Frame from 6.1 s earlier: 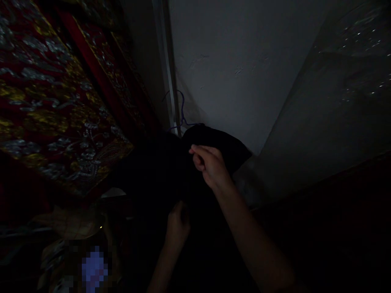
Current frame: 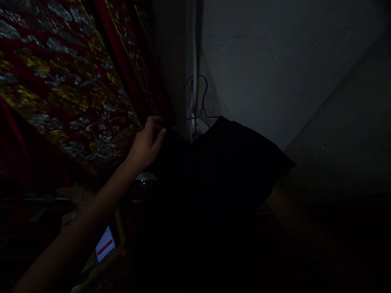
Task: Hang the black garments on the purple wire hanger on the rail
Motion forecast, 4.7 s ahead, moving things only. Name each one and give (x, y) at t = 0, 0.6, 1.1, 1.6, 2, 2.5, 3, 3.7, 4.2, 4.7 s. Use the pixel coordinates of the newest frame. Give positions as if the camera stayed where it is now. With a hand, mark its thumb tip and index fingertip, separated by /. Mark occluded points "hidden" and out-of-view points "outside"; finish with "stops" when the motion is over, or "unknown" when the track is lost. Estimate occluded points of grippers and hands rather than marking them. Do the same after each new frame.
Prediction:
black garment: (202, 203) (214, 215) (172, 238) (195, 192) (202, 200) (188, 200) (190, 199) (198, 193) (197, 203) (182, 204)
purple wire hanger: (200, 119) (191, 125) (146, 181) (197, 100) (196, 116) stops
left hand: (166, 130)/(166, 123) (181, 125)/(188, 131) (142, 184)/(144, 194) (170, 168)/(160, 159) (181, 164)/(178, 168) (187, 190)/(180, 194) (187, 198)/(179, 188) (201, 198)/(203, 197) (189, 133)/(191, 134) (139, 156)/(140, 161)

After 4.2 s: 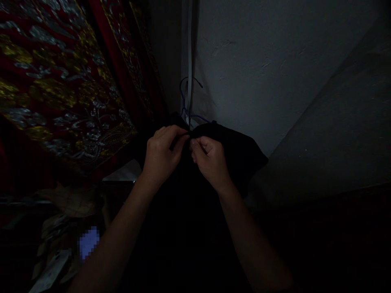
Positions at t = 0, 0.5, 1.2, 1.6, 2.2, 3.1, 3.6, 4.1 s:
black garment: (189, 203) (175, 205) (185, 234) (199, 224) (178, 214) (186, 206) (197, 204) (184, 199)
purple wire hanger: (189, 117) (189, 117) (189, 117) (189, 117) (189, 117) (187, 114) (189, 114) (181, 116)
left hand: (183, 134)/(185, 134) (131, 156)/(132, 161) (182, 181)/(188, 174) (185, 200)/(178, 203) (136, 164)/(139, 164) (143, 132)/(150, 128) (151, 127)/(158, 124) (141, 137)/(143, 136)
right hand: (190, 141)/(191, 153) (192, 186)/(191, 199) (187, 185)/(180, 179) (227, 145)/(220, 144) (214, 150)/(219, 157) (235, 135)/(249, 115) unknown

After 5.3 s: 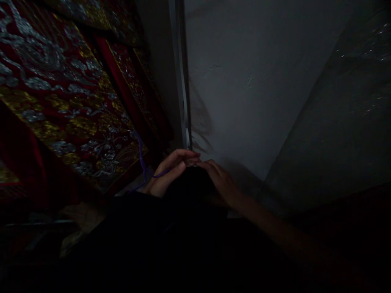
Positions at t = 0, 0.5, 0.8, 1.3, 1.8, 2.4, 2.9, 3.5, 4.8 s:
black garment: (165, 236) (192, 198) (186, 203) (176, 206) (180, 208) (184, 207) (184, 203) (194, 212) (182, 209)
purple wire hanger: (148, 179) (205, 116) (189, 128) stops
left hand: (180, 159)/(190, 158) (156, 192)/(157, 190) (162, 205)/(159, 197) (163, 228)/(166, 224) unknown
right hand: (201, 190)/(195, 164) (240, 155)/(243, 138) (214, 170)/(203, 139) (187, 201)/(195, 208) (206, 220)/(207, 230) (201, 223)/(207, 238) (200, 151)/(202, 159) (196, 153)/(200, 161) (195, 187)/(198, 194)

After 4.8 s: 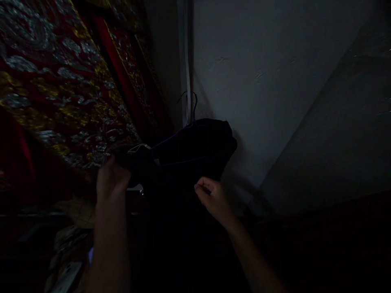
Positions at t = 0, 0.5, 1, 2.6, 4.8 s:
black garment: (180, 208) (193, 223) (196, 243) (185, 219) (199, 206)
purple wire hanger: (186, 130) (186, 130) (186, 130) (205, 144) (192, 128)
left hand: (117, 150)/(120, 155) (158, 180)/(157, 181) (192, 194)/(205, 192) (162, 158)/(168, 154) (155, 139)/(158, 138)
right hand: (194, 186)/(198, 193) (218, 198)/(217, 204) (199, 212)/(194, 211) (217, 166)/(221, 178) (255, 158)/(249, 161)

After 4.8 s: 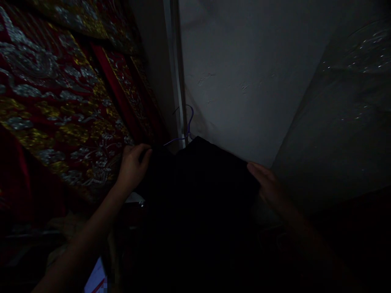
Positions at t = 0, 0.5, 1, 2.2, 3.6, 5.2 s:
black garment: (195, 216) (198, 224) (158, 234) (191, 211) (184, 214) (178, 217)
purple wire hanger: (185, 138) (178, 139) (142, 183) hidden (175, 143) (175, 143)
left hand: (151, 150)/(153, 148) (175, 143)/(177, 134) (152, 192)/(157, 177) (184, 182)/(179, 183) (190, 233)/(189, 228) unknown
right hand: (247, 164)/(242, 167) (261, 191)/(253, 184) (196, 264)/(187, 238) unknown

